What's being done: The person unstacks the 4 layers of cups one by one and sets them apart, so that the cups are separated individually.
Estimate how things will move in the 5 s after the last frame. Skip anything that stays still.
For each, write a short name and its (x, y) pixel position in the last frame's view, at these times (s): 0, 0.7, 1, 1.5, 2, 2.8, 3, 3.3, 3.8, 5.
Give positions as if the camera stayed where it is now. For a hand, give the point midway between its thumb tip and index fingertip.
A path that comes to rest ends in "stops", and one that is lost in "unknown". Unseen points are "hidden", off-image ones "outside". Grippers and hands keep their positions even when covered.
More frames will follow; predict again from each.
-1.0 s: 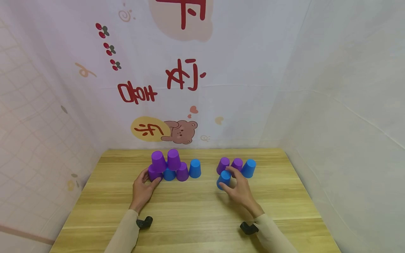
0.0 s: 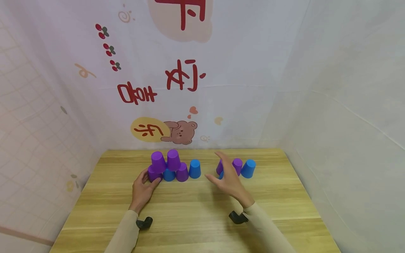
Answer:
purple plastic cup: (173, 160) (173, 160) (173, 160) (173, 160) (174, 159) (175, 158) (177, 157) (184, 156) (196, 157) (235, 164)
right hand: (210, 164) (188, 157) (180, 155) (173, 155) (171, 155) (173, 155) (175, 154) (182, 153) (196, 154) (237, 162)

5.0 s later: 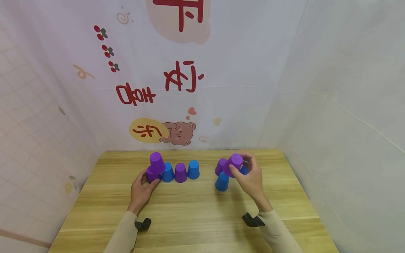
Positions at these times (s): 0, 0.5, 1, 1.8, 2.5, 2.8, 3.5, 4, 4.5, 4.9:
purple plastic cup: (234, 164) (240, 167) (241, 168) (238, 176) (236, 180) stops
right hand: (235, 162) (241, 164) (242, 167) (239, 175) (237, 178) (237, 178) (237, 175) (235, 172) (227, 166) (208, 160)

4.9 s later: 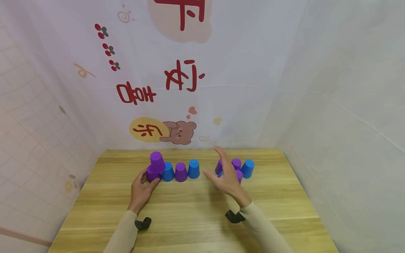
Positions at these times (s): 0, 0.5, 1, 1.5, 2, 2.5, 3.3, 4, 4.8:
purple plastic cup: (158, 162) (158, 162) (158, 162) (158, 162) (158, 162) (157, 162) (164, 159) (178, 154) (194, 151)
right hand: (209, 160) (190, 157) (172, 156) (161, 156) (155, 158) (152, 158) (161, 155) (177, 150) (195, 147)

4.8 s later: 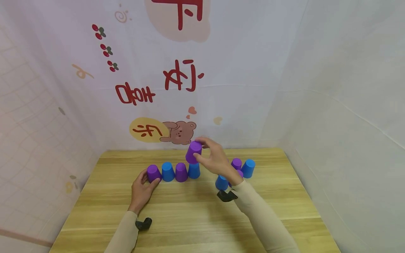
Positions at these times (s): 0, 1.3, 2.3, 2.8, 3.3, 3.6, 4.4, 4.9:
purple plastic cup: (194, 152) (227, 157) (245, 166) (253, 173) (255, 175) (253, 178) (250, 181) (250, 180)
right hand: (194, 148) (230, 153) (249, 163) (256, 169) (258, 172) (256, 175) (253, 178) (253, 177)

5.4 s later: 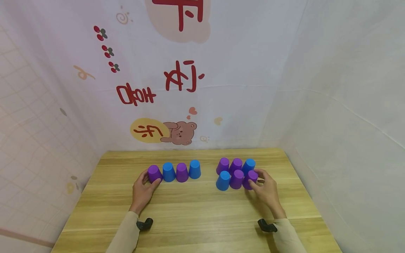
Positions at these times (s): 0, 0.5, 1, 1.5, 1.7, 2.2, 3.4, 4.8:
right hand: (253, 177) (255, 175) (256, 172) (250, 166) (244, 164) (225, 163) (194, 162) (193, 164)

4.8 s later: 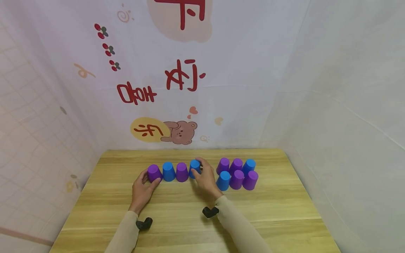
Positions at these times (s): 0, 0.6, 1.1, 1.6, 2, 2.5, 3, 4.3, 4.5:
blue plastic cup: (195, 169) (195, 167) (196, 162) (200, 159) (206, 162) (217, 177) (223, 187) (226, 195) (226, 195)
right hand: (194, 164) (194, 162) (194, 158) (200, 155) (206, 159) (218, 177) (224, 186) (226, 194) (226, 194)

